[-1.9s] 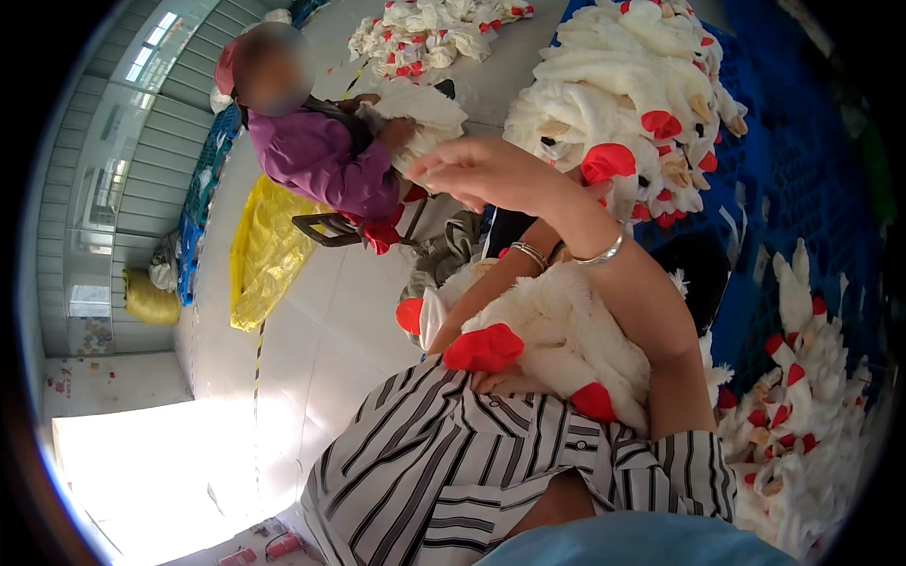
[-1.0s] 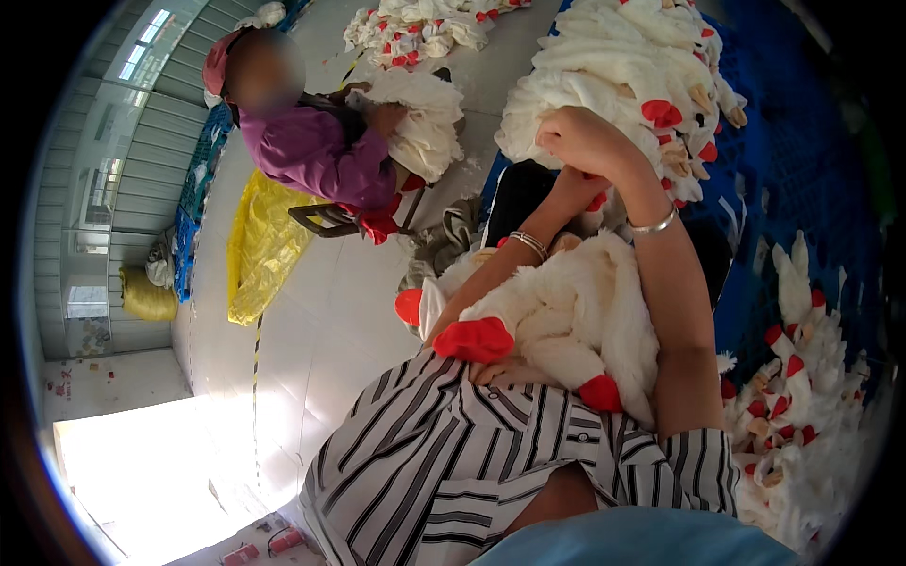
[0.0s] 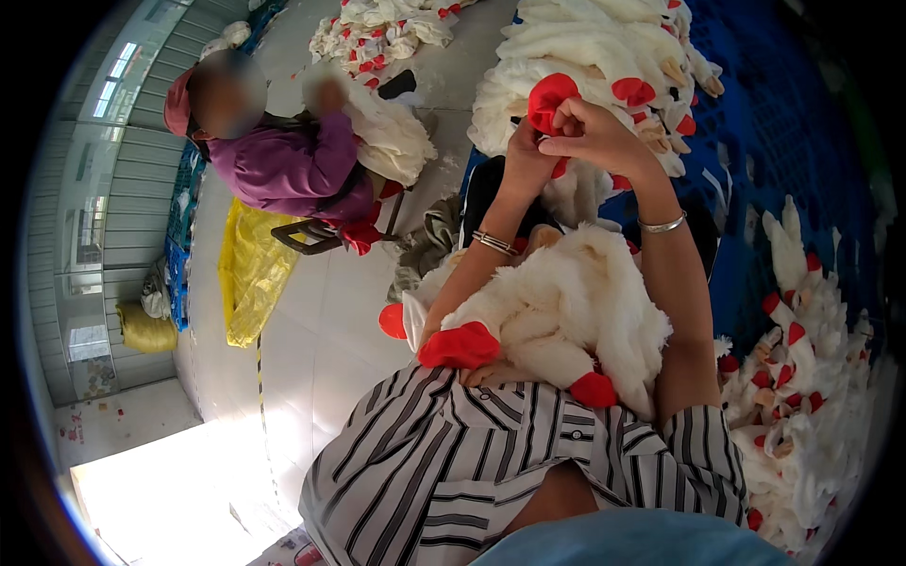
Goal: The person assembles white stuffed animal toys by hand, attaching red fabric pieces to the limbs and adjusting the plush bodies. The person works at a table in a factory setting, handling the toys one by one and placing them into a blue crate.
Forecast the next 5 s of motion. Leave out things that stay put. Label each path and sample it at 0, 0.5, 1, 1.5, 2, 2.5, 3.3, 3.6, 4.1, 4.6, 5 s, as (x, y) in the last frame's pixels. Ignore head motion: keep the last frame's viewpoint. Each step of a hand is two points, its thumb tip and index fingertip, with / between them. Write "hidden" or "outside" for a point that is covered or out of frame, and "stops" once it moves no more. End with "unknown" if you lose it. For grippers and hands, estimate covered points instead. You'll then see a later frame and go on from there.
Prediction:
white plush lamb skin with red feet: (578, 184) (569, 182) (578, 188) (583, 187) (570, 183) (594, 189) (586, 181) (583, 183) (600, 204) (598, 197) (609, 193)
left hand: (567, 135)/(562, 122) (547, 130)/(551, 137) (551, 127)/(552, 130) (561, 131)/(567, 127) (536, 84)/(546, 90) (565, 147)/(572, 130) (558, 106)/(558, 119) (565, 106)/(563, 112) (695, 142)/outside unknown
right hand: (546, 143)/(564, 132) (558, 123)/(565, 124) (569, 128)/(569, 139) (598, 110)/(594, 100) (576, 130)/(569, 118) (590, 115)/(585, 115) (580, 129)/(593, 128) (580, 133)/(586, 129) (598, 124)/(594, 123) stops

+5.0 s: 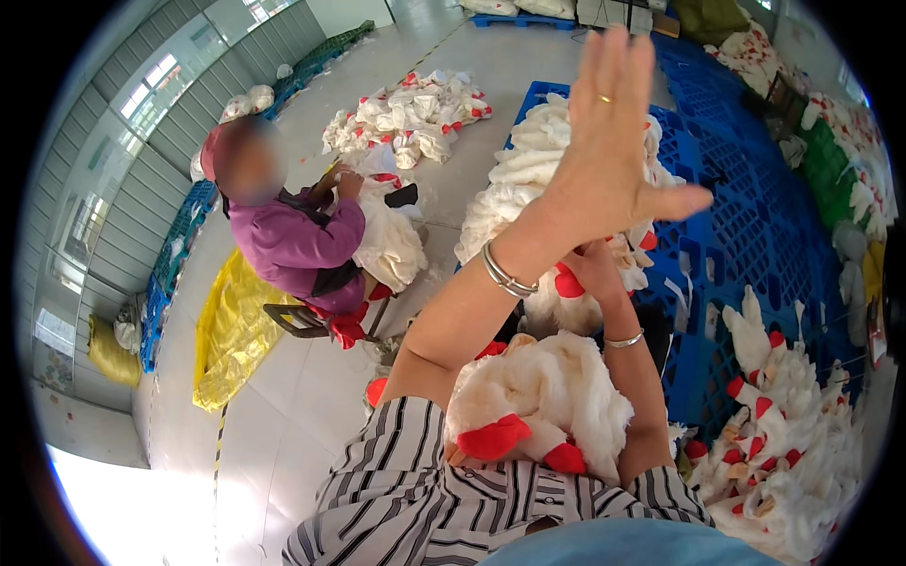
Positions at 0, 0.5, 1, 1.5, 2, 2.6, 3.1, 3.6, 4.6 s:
white plush lamb skin with red feet: (563, 300) (560, 295) (565, 295) (579, 307) (568, 296) (552, 299) (550, 299) (547, 287) hidden
left hand: (694, 199)/(630, 45) (594, 208)/(578, 175) (547, 237)/(530, 200) (524, 190)/(502, 107) (586, 223)/(576, 208) (546, 258)/(551, 252) (530, 249)/(528, 245) (492, 225)/(501, 221) (529, 315)/(573, 316)
right hand: (558, 246)/(551, 243) (578, 233)/(570, 230) (573, 236)/(566, 236) (578, 238)/(570, 232) (592, 230)/(583, 223) (560, 257)/(557, 250) (561, 247)/(564, 245) (600, 233)/(600, 226) (734, 225)/(717, 209)

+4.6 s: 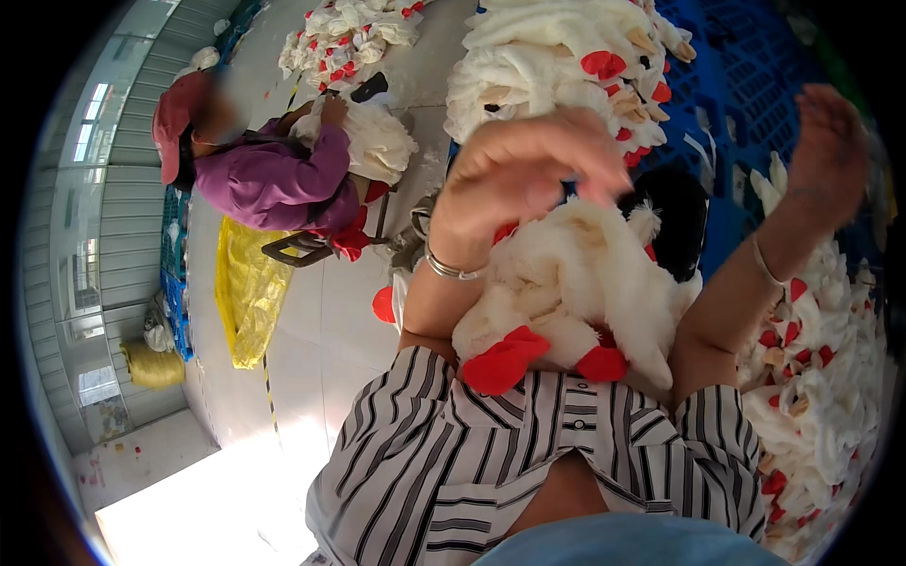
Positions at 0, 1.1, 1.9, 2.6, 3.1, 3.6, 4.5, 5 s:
white plush lamb skin with red feet: (569, 289) (632, 117) (559, 119) (547, 142) (546, 152) (552, 159) (560, 141) (566, 139)
left hand: (533, 182)/(603, 179) (458, 64)/(479, 29) (544, 149)/(542, 107) (508, 110)/(520, 103) (498, 118)/(513, 114) (506, 117)/(526, 105) (427, 98)/(436, 87) (449, 108)/(449, 103)
right hand: (794, 81)/(768, 57) (678, 44)/(651, 30) (592, 69)/(576, 64) (581, 89)/(567, 86) (573, 112)/(567, 103) (570, 115)/(560, 89) (653, 58)/(642, 58) (651, 57)/(639, 58)

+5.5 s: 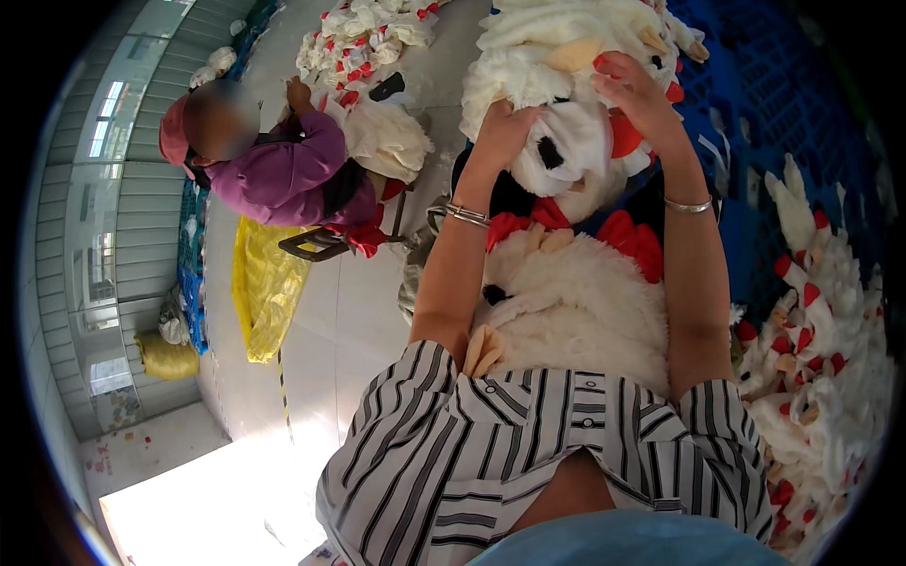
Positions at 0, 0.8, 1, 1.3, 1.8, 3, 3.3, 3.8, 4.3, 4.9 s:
white plush lamb skin with red feet: (569, 153) (569, 129) (551, 102) (596, 120) (585, 131) (571, 164) (572, 148) (569, 159) (570, 158) (559, 117)
left hand: (537, 106)/(535, 102) (560, 129)/(553, 113) (505, 66)/(511, 54) (576, 123)/(553, 81) (535, 116)/(533, 79) (554, 135)/(539, 137) (522, 121)/(524, 88) (521, 95)/(517, 88) (533, 108)/(540, 90) (403, 68)/(411, 60)
right hand: (599, 75)/(600, 75) (648, 56)/(617, 54) (583, 122)/(575, 89) (623, 73)/(607, 66) (622, 72)/(602, 72) (581, 107)/(575, 98) (594, 91)/(586, 86) (569, 99)/(566, 92) (561, 107)/(569, 98) (690, 75)/(686, 79)

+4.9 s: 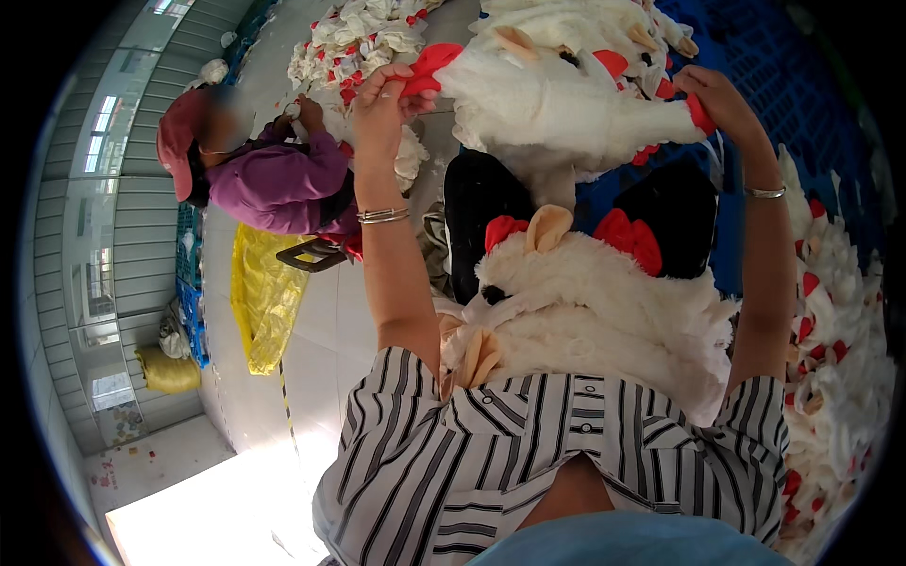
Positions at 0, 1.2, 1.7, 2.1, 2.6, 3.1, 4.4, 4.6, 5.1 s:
white plush lamb skin with red feet: (587, 286) (587, 286) (573, 271) (650, 124) (575, 160) (568, 110) (596, 127) (602, 149) (556, 127)
left hand: (393, 72)/(401, 64) (474, 95)/(481, 100) (494, 96)/(504, 99) (515, 96)/(539, 101) (493, 98)/(517, 83) (496, 131)/(497, 105) (486, 115)/(486, 103) (587, 140)/(570, 99) (488, 69)/(503, 77)

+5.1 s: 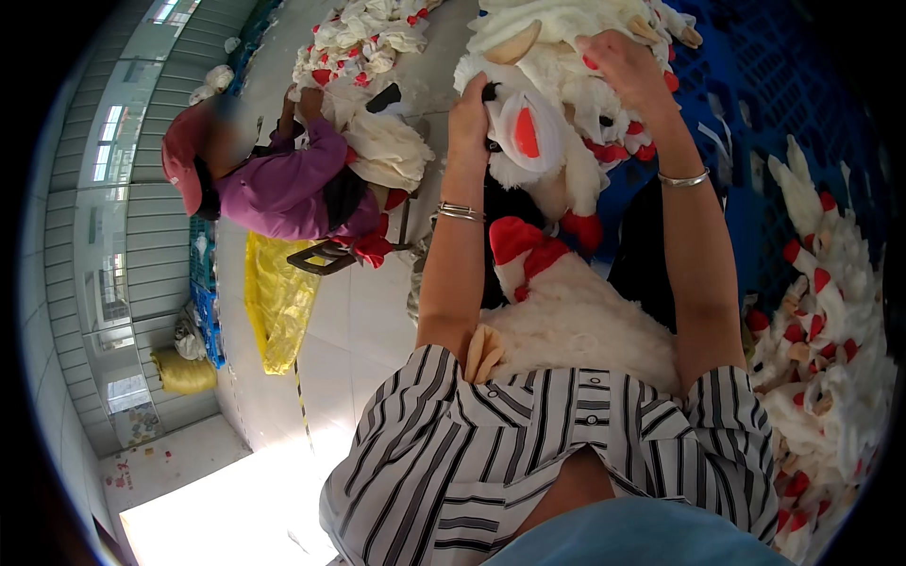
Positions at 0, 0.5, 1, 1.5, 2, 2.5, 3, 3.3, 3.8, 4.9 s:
white plush lamb skin with red feet: (549, 130) (535, 132) (567, 127) (549, 106) (560, 99) (549, 115) (566, 155) (550, 159) (554, 141) (561, 162)
left hand: (483, 74)/(500, 80) (476, 64)/(495, 71) (552, 135)/(538, 119) (544, 124)/(535, 104) (508, 97)/(509, 83) (407, 90)/(428, 66) (537, 98)/(531, 85) (528, 107)/(527, 98) (441, 92)/(448, 95) (501, 106)/(506, 93)
right hand: (581, 47)/(589, 52) (540, 106)/(543, 103) (601, 36)/(582, 42) (574, 52)/(582, 59) (594, 43)/(579, 35) (591, 43)/(583, 29) (554, 78)/(554, 88) (551, 72)/(547, 68) (649, 21)/(641, 41) (536, 98)/(541, 94)

